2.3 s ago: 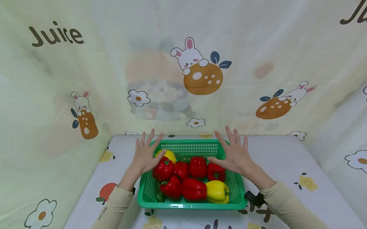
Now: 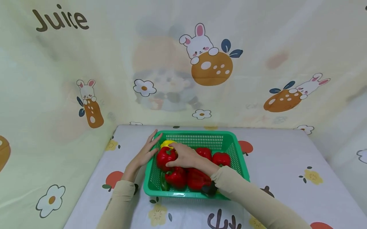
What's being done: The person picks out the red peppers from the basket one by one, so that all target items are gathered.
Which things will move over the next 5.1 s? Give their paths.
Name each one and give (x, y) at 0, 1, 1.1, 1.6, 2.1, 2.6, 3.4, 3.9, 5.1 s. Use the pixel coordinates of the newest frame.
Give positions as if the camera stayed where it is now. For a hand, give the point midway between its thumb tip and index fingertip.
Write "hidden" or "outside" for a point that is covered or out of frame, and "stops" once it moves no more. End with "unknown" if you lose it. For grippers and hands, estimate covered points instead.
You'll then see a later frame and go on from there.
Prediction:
red bell pepper: (166, 158) (176, 150) (179, 146) (198, 132) (226, 123) (246, 125) (261, 137) (264, 142) (264, 145)
right hand: (174, 154) (183, 145) (186, 142) (205, 129) (232, 121) (252, 123) (265, 135) (269, 140) (266, 139)

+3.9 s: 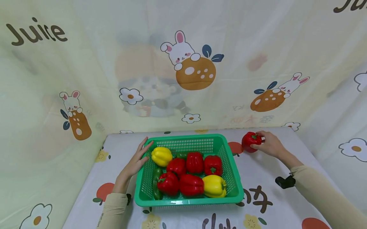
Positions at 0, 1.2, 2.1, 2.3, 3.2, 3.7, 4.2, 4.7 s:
right hand: (257, 139) (255, 139) (226, 149) (220, 156) (214, 164) (215, 164) (217, 159) (218, 159)

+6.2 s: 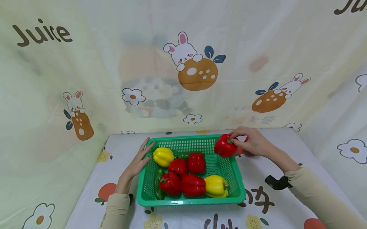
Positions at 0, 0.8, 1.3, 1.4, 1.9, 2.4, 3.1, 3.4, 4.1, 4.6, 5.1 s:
red bell pepper: (226, 146) (242, 145) (252, 152) (253, 154) (255, 158) (253, 161) (249, 174) (249, 174) (250, 178) (248, 171) (251, 161)
right hand: (235, 140) (252, 138) (260, 144) (261, 146) (263, 150) (261, 152) (261, 148) (255, 154) (250, 173) (252, 167) (260, 159)

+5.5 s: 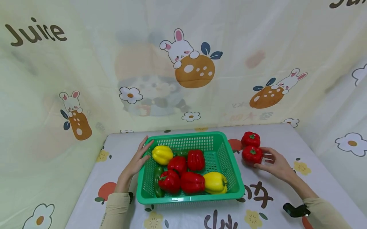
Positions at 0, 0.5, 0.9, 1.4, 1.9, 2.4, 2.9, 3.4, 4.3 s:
right hand: (260, 154) (262, 153) (264, 147) (248, 140) (218, 150) (204, 157) (200, 161) (199, 161) (204, 154)

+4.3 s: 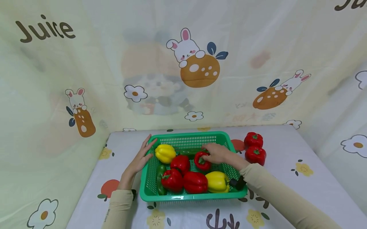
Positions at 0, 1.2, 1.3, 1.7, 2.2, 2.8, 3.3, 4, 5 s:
red bell pepper: (202, 162) (206, 157) (207, 157) (207, 156) (208, 153) (214, 146) (221, 143) (240, 134) (269, 128)
right hand: (207, 154) (209, 155) (209, 155) (210, 154) (211, 150) (217, 144) (224, 140) (245, 131) (272, 124)

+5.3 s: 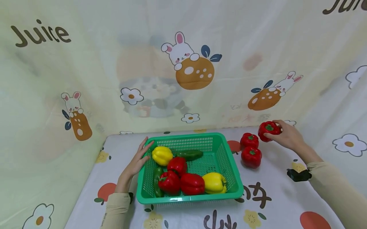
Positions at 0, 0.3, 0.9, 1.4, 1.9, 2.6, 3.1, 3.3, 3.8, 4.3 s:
red bell pepper: (269, 132) (269, 136) (267, 142) stops
right hand: (272, 128) (272, 132) (270, 139) (270, 140) (270, 140) (258, 132) (228, 134) (219, 139) (199, 157) (188, 173)

